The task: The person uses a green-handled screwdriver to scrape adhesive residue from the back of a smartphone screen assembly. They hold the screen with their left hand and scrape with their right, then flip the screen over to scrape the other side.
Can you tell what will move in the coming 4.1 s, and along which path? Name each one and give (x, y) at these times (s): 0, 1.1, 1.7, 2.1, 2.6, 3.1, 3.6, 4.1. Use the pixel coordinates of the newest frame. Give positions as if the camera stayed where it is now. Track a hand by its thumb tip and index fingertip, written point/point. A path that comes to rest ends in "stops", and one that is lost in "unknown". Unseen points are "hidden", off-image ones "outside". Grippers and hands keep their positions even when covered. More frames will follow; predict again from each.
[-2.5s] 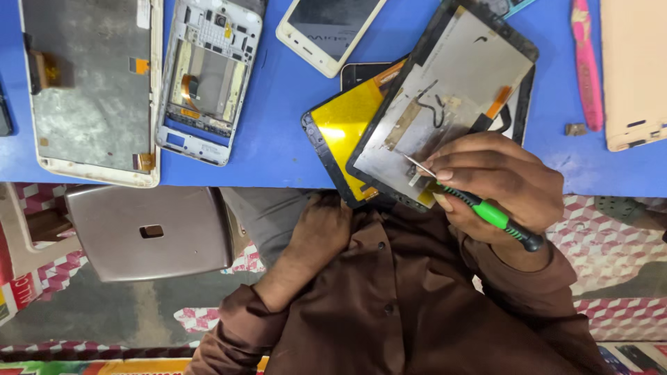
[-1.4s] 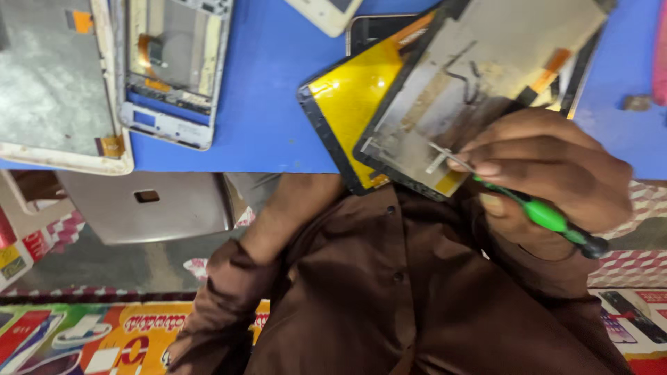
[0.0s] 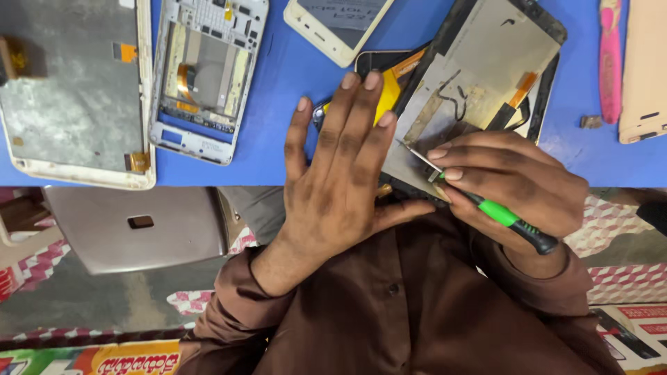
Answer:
green and black screwdriver: (485, 205) (488, 199) (489, 194) (501, 194) (490, 192) (490, 189) (505, 187) (493, 190)
black-framed screen assembly with silver back: (469, 99) (477, 81) (482, 76) (483, 76) (482, 73) (483, 68) (485, 73) (480, 73)
left hand: (433, 205)/(389, 115) (449, 202)/(393, 95) (449, 201)/(392, 92) (450, 200)/(392, 90) (448, 200)/(390, 91) (451, 197)/(388, 90) (447, 202)/(388, 91) (447, 203)/(386, 91)
right hand: (435, 180)/(455, 168) (434, 179)/(451, 166) (432, 168)/(454, 158) (443, 168)/(453, 155) (438, 165)/(456, 157) (437, 160)/(457, 150) (446, 164)/(466, 155) (440, 165)/(461, 153)

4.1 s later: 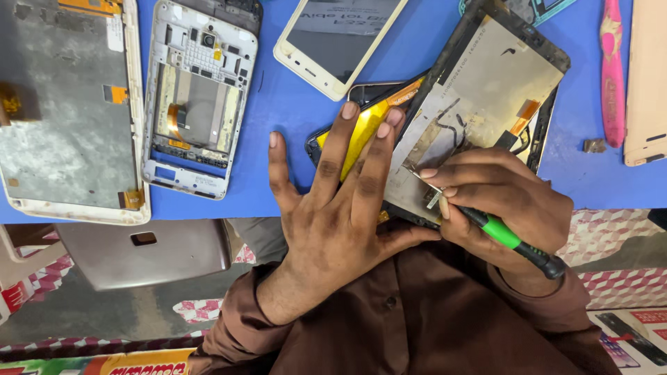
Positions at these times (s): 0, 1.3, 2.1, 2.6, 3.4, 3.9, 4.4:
green and black screwdriver: (488, 224) (497, 212) (519, 204) (501, 205) (494, 208) (496, 203) (504, 199)
right hand: (434, 197)/(455, 186) (446, 175)/(470, 169) (464, 169)/(487, 159) (456, 165)/(477, 165) (444, 167)/(467, 165) (452, 155)/(472, 158) (460, 154)/(484, 158)

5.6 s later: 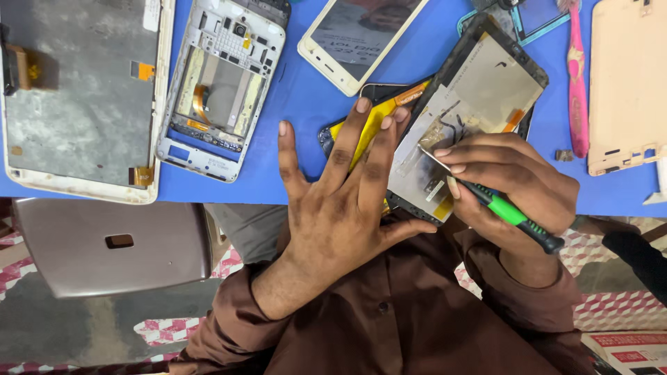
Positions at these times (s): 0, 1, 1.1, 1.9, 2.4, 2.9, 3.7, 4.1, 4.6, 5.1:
green and black screwdriver: (493, 202) (501, 197) (501, 195) (500, 191) (505, 189) (506, 188) (512, 188) (513, 189) (507, 204) (505, 200)
black-framed screen assembly with silver back: (462, 120) (471, 113) (471, 113) (472, 112) (476, 111) (477, 111) (479, 112) (479, 112) (484, 120) (481, 119)
right hand: (445, 172)/(458, 162) (452, 170)/(468, 161) (449, 163)/(466, 157) (451, 160)/(471, 155) (457, 151)/(481, 149) (459, 152)/(483, 148) (459, 170)/(475, 156) (456, 160)/(478, 155) (457, 169)/(480, 166) (459, 160)/(482, 158)

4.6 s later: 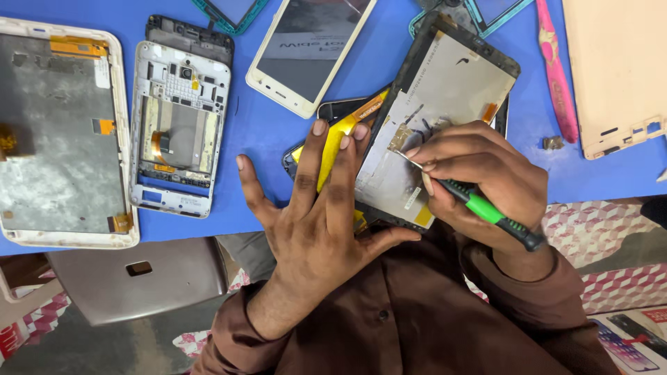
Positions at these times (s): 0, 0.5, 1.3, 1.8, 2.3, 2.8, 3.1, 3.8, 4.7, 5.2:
green and black screwdriver: (472, 201) (469, 198) (472, 187) (472, 183) (497, 177) (475, 188) (472, 187) (475, 180) (481, 169) (497, 171)
brownish adhesive tape strip: (400, 138) (400, 138) (400, 138) (400, 138) (400, 138) (400, 138) (400, 138) (400, 138) (412, 117) (413, 122)
left hand: (421, 232)/(344, 142) (421, 230)/(345, 139) (421, 228)/(344, 140) (418, 226)/(345, 144) (419, 228)/(347, 141) (419, 227)/(345, 142) (419, 228)/(345, 145) (415, 225)/(355, 141) (416, 223)/(373, 149) (417, 223)/(373, 146)
right hand: (421, 173)/(438, 167) (420, 163)/(437, 160) (426, 145)/(444, 148) (426, 139)/(444, 141) (447, 146)/(464, 140) (425, 155)/(445, 153) (424, 155)/(444, 154) (429, 143)/(451, 146) (441, 128)/(456, 128) (453, 142)/(465, 133)

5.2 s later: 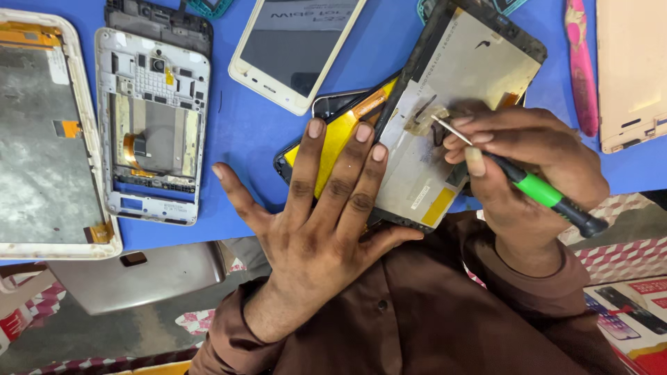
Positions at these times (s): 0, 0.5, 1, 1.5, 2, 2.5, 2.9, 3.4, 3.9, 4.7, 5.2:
green and black screwdriver: (520, 180) (533, 171) (569, 164) (501, 193) (484, 203) (481, 201) (483, 196) (527, 174) (496, 182) (484, 187) (483, 183)
brownish adhesive tape strip: (424, 120) (424, 118) (425, 120) (425, 120) (425, 120) (421, 107) (421, 102) (420, 97) (420, 97) (420, 97) (426, 102)
right hand: (469, 144)/(484, 133) (494, 145)/(507, 135) (562, 151)/(539, 124) (444, 162)/(462, 159) (435, 156)/(460, 165) (435, 149)/(456, 158) (438, 145)/(458, 154) (484, 137)/(499, 131) (439, 153)/(463, 141) (435, 141)/(459, 142) (447, 133)/(465, 142)

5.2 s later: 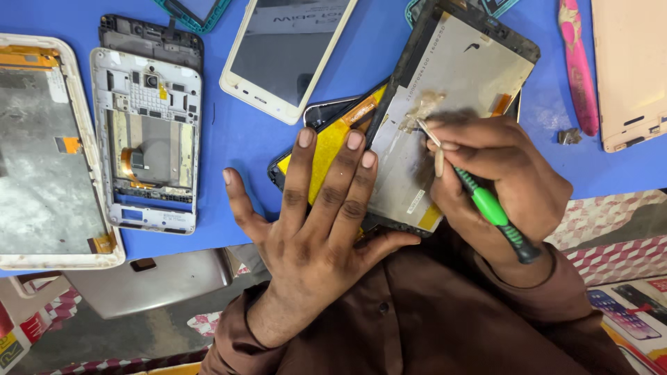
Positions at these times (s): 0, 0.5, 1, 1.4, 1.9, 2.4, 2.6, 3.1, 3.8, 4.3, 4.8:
green and black screwdriver: (478, 194) (496, 193) (483, 197) (513, 185) (489, 199) (485, 198) (482, 199) (500, 194) (508, 191) (491, 199) (484, 201)
brownish adhesive tape strip: (421, 110) (423, 108) (419, 107) (421, 106) (419, 106) (418, 104) (416, 103) (419, 103) (419, 103) (415, 104) (407, 104)
right hand: (442, 142)/(460, 152) (441, 156)/(457, 151) (439, 153)/(455, 152) (455, 139)/(470, 134) (443, 162)/(466, 169) (435, 148)/(456, 157) (431, 149)/(453, 155) (451, 152)/(471, 162) (446, 141)/(463, 132) (437, 155)/(462, 162) (423, 158)/(439, 153)

